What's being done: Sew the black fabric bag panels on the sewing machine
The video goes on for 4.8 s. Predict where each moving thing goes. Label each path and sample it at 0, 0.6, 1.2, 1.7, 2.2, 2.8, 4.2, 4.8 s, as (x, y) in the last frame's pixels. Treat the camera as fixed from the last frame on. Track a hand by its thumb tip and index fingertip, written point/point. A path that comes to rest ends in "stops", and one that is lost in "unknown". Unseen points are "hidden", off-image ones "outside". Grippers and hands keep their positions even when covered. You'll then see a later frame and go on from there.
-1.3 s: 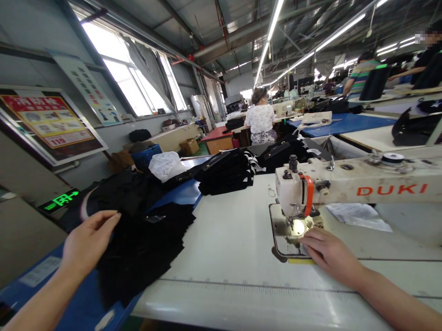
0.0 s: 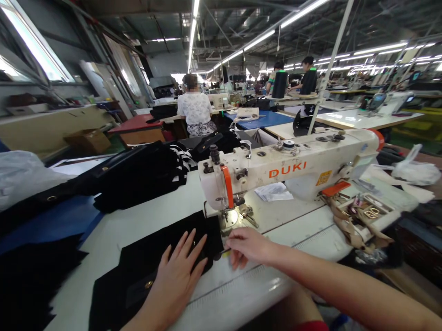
black fabric bag panel: (155, 274) (166, 261) (163, 270) (163, 270) (166, 273) (170, 266) (168, 264) (172, 257)
white satin label: hidden (274, 192) (223, 255) (210, 249) (221, 235) (224, 232) (222, 232) (225, 226)
left hand: (201, 260)/(206, 238) (209, 265)/(212, 240) (227, 252)/(226, 242) (207, 246)/(208, 239) (219, 243)/(225, 240) (220, 239)/(226, 237) (221, 250)/(228, 235) (223, 244)/(230, 228)
right hand: (225, 243)/(228, 249) (282, 198)/(282, 202) (232, 255)/(238, 260) (221, 242)/(225, 242) (228, 232)/(225, 234) (236, 256)/(230, 254) (234, 238)/(233, 238) (233, 232)/(234, 234)

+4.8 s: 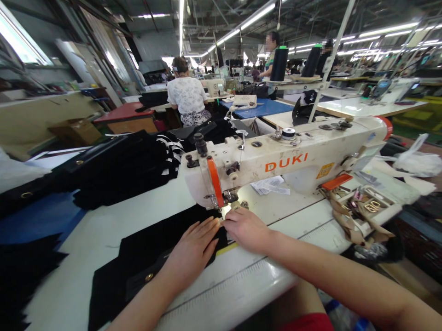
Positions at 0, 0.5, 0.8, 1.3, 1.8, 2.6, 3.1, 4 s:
black fabric bag panel: (157, 260) (160, 254) (160, 255) (159, 249) (132, 295) (108, 210) (95, 165) hidden
stack of labeled black bag panels: (124, 171) (124, 171) (124, 171) (124, 171) (124, 171) (124, 171) (124, 171) (145, 206)
white satin label: (218, 222) hidden hidden hidden (190, 247) (149, 179) (122, 134) hidden
left hand: (215, 242)/(223, 225) (215, 234)/(222, 220) (216, 234)/(221, 221) (215, 225)/(218, 213) (185, 280)/(178, 240) unknown
right hand: (226, 229)/(227, 231) (226, 223)/(226, 225) (226, 226)/(227, 227) (227, 224)/(229, 226) (230, 232)/(226, 235) (228, 237)/(226, 243) (229, 239)/(222, 244) (226, 240)/(220, 247)

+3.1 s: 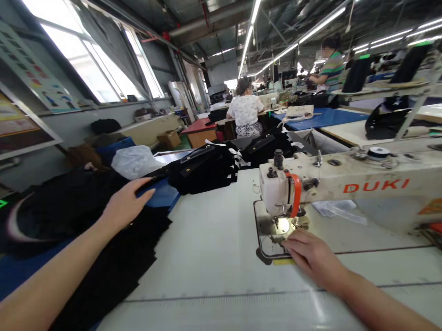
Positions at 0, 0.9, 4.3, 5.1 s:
stack of labeled black bag panels: (204, 173) (216, 198) (210, 163) (210, 163)
right hand: (290, 248)/(281, 250) (287, 248)/(279, 252) (283, 246)/(286, 251) (288, 257)/(281, 258)

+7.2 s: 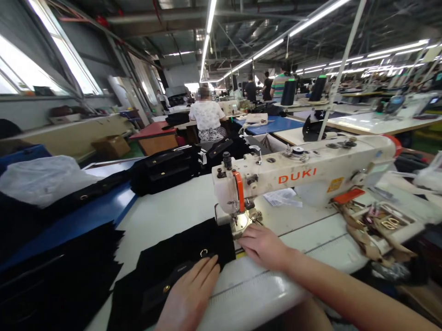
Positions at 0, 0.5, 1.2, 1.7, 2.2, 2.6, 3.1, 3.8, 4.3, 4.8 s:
black fabric bag panel: (173, 274) (182, 255) (178, 263) (178, 263) (181, 260) (182, 259) (184, 258) (182, 259) (187, 250) (188, 248)
white satin label: hidden (283, 195) (229, 261) (218, 248) (230, 234) (226, 231) (227, 231) (222, 232) (223, 225) (224, 225)
left hand: (204, 281)/(218, 269) (224, 269)/(226, 250) (231, 254)/(228, 243) (218, 247)/(216, 241) (228, 238)/(234, 237) (227, 235)/(233, 237) (229, 236)/(235, 236) (232, 247)/(235, 235) (235, 240)/(237, 227) (234, 239)/(237, 226)
right hand: (242, 245)/(240, 250) (287, 199)/(286, 202) (247, 255)/(247, 257) (230, 239)/(231, 240) unknown

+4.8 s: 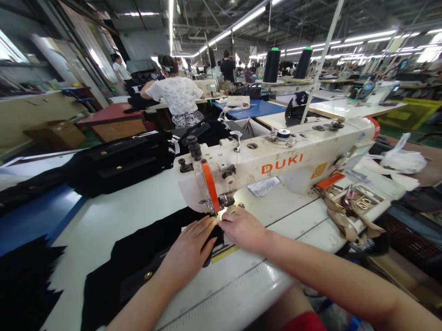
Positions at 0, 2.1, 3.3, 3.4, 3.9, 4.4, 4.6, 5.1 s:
black fabric bag panel: (152, 262) hidden (113, 157) stops
white satin label: (202, 223) (136, 124) hidden hidden hidden hidden hidden hidden
right hand: (222, 228)/(223, 228) (225, 242)/(225, 251) (227, 251)/(221, 253) stops

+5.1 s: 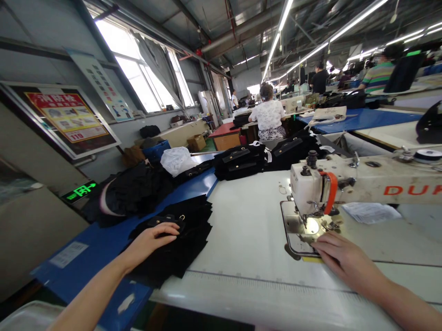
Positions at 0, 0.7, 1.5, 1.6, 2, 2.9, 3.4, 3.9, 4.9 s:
black fabric bag panel: (168, 234) (168, 229) (253, 233) stops
white satin label: hidden hidden hidden hidden (373, 207) (295, 239) (303, 229) (288, 222) (289, 224)
left hand: (177, 237)/(178, 237) (162, 209)/(164, 208) (278, 251)/(287, 239) (282, 255)/(291, 242) (287, 261)/(291, 243) (288, 232)/(288, 229) (299, 235)/(304, 236) (295, 230)/(301, 234) (299, 238)/(302, 233)
right hand: (319, 250)/(311, 250) (319, 248)/(311, 251) (371, 218)/(363, 217) (376, 215)/(373, 215) (380, 214)/(376, 218) (305, 237)/(302, 232) (299, 227)/(299, 224) (312, 257)/(305, 253) (310, 237)/(309, 238)

